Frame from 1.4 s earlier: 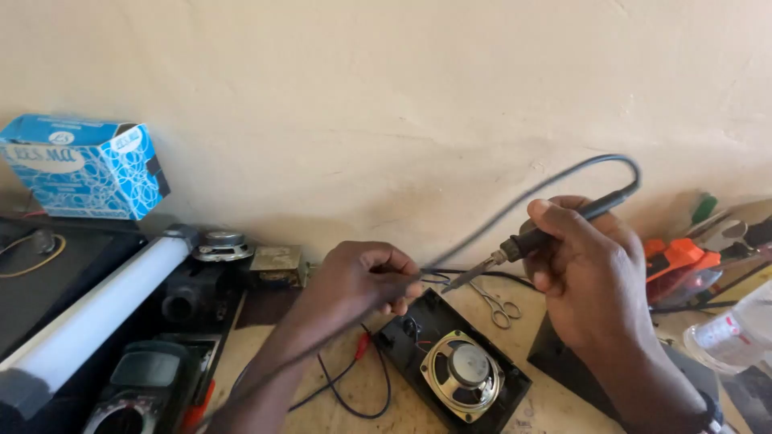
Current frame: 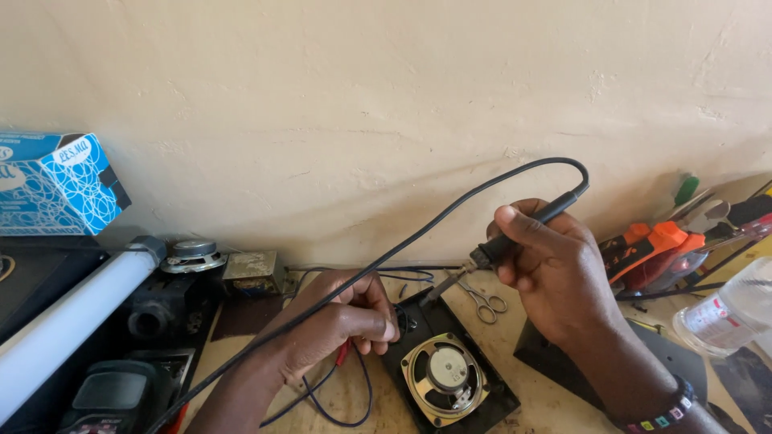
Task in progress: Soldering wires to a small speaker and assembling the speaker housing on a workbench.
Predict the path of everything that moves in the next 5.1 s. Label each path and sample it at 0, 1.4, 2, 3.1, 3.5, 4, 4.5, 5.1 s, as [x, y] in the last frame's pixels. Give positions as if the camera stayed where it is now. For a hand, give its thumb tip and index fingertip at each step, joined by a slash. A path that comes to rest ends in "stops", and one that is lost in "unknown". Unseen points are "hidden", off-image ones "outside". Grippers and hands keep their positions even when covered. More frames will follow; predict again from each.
black soldering iron: [501, 246] [500, 250] [495, 234] [426, 263] [435, 260] [496, 247] [472, 251] [489, 234]
thin blue cable with red plug: [344, 353] [336, 363] [329, 369] [330, 373] [345, 355] stops
short thin solder wire: hidden hidden [368, 308] hidden hidden [362, 285] [354, 298] [358, 290]
left hand: [396, 329]/[388, 332] [378, 326]/[368, 323] [390, 322]/[388, 309] [408, 300]/[417, 289] [402, 293]/[404, 293] [379, 292]/[385, 288] [375, 307]/[373, 307] [375, 298]/[368, 298]
right hand: [504, 212]/[510, 225] [508, 217]/[515, 229] [483, 266]/[513, 233] [423, 300]/[405, 286] [431, 294]/[413, 282] [514, 229]/[490, 232] [490, 231]/[469, 250] [508, 233]/[487, 225]

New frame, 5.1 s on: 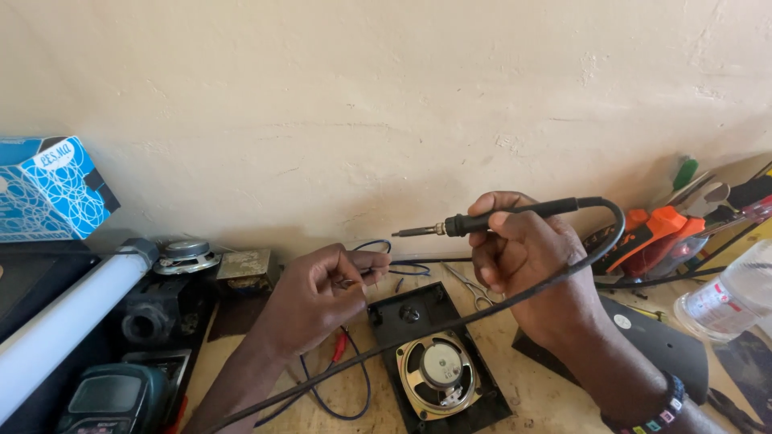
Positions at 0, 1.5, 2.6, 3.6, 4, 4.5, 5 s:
black soldering iron: [480, 223] [470, 266] stops
right hand: [499, 222]/[478, 214] [466, 291]/[453, 271] [458, 289]/[450, 270] stops

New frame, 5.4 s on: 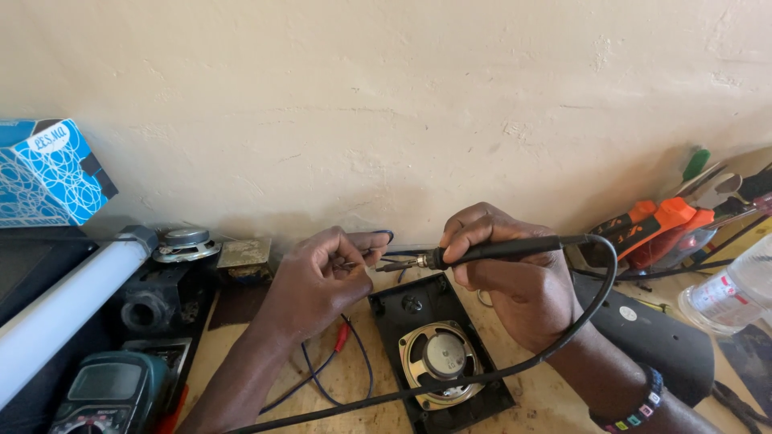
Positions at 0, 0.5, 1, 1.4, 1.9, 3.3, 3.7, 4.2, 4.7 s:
black soldering iron: [469, 253] [469, 253] [469, 253] [468, 254] [469, 254] [479, 245] [483, 236] [479, 243] [476, 246]
short thin solder wire: [351, 265] [351, 265] [350, 263] [351, 263] [351, 262] [352, 251] [363, 243] [352, 256] [353, 256]
left hand: [370, 275]/[362, 275] [372, 275]/[364, 275] [372, 270]/[364, 273] [377, 265]/[365, 272] [369, 270]/[363, 274] [358, 253]/[356, 264] [349, 240]/[348, 254] [362, 265]/[353, 266] [366, 267]/[362, 264]
right hand: [458, 277]/[450, 260] [457, 278]/[451, 259] [458, 278]/[451, 261] [459, 280]/[450, 261] [457, 282]/[450, 262] [468, 268]/[461, 250] [465, 257]/[466, 239] [463, 264]/[462, 245] [465, 270]/[460, 247]

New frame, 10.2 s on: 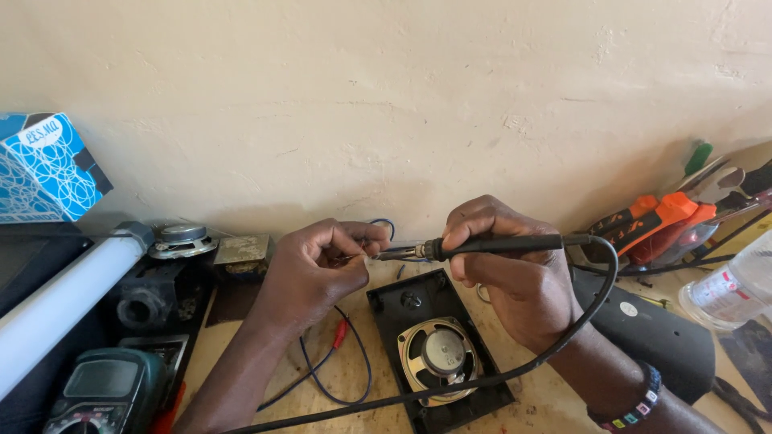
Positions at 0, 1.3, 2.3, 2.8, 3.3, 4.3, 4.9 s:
black soldering iron: [468, 246] [467, 250] [492, 225] [488, 217] [345, 211] [84, 356] [114, 343]
thin blue cable with red plug: [340, 333] [339, 332] [335, 333] [332, 338] [329, 351] [284, 286] [321, 341]
short thin solder wire: [352, 256] [356, 239] hidden hidden hidden hidden hidden
left hand: [368, 263]/[368, 259] [355, 241]/[359, 250] [347, 231]/[360, 238] [377, 244]/[387, 253] [380, 260]/[382, 258] [373, 252]/[379, 249] [352, 228]/[360, 239]
right hand: [454, 270]/[449, 248] [456, 275]/[449, 254] [469, 231]/[467, 220] [482, 215]/[470, 210] [294, 228]/[285, 211] [79, 355]/[75, 351] [385, 234]/[376, 236]

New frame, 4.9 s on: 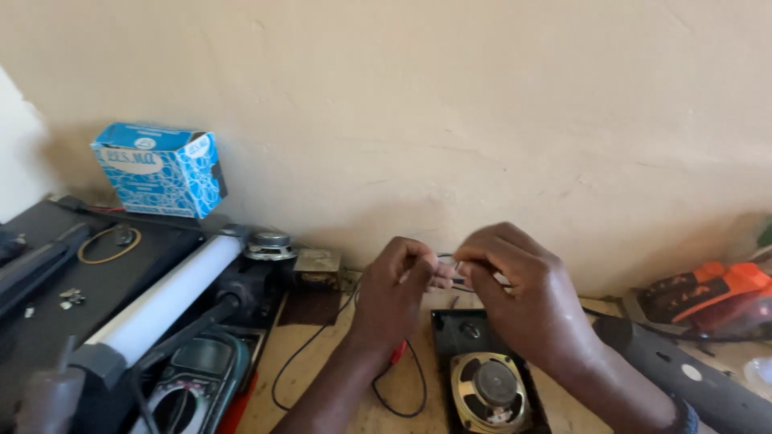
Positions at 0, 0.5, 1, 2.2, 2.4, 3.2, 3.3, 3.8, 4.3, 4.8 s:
thin blue cable with red plug: [397, 352] [404, 354] [424, 352] [412, 348] [411, 347] [431, 359] [433, 359] [416, 351] [415, 347] [391, 288]
black speaker housing shell: [682, 380] [682, 380] [682, 380] [682, 380] [682, 380] [682, 380] [682, 380] [682, 380] [680, 375] [567, 267]
left hand: [434, 253]/[436, 264] [455, 248]/[461, 256] [473, 266]/[479, 269] [464, 284]/[458, 267] [440, 317]/[436, 312] [504, 288]/[507, 276] [512, 289]/[509, 273] [473, 260]/[474, 258] [471, 257]/[473, 265] [508, 293]/[513, 293]
right hand: [469, 262]/[459, 264] [494, 290]/[488, 285] [495, 288]/[488, 284] [538, 267]/[530, 263] [543, 263]/[533, 259] [532, 278]/[525, 268] [531, 278]/[526, 268] [618, 377]/[592, 291] [604, 379]/[621, 300] [528, 256]/[593, 201]

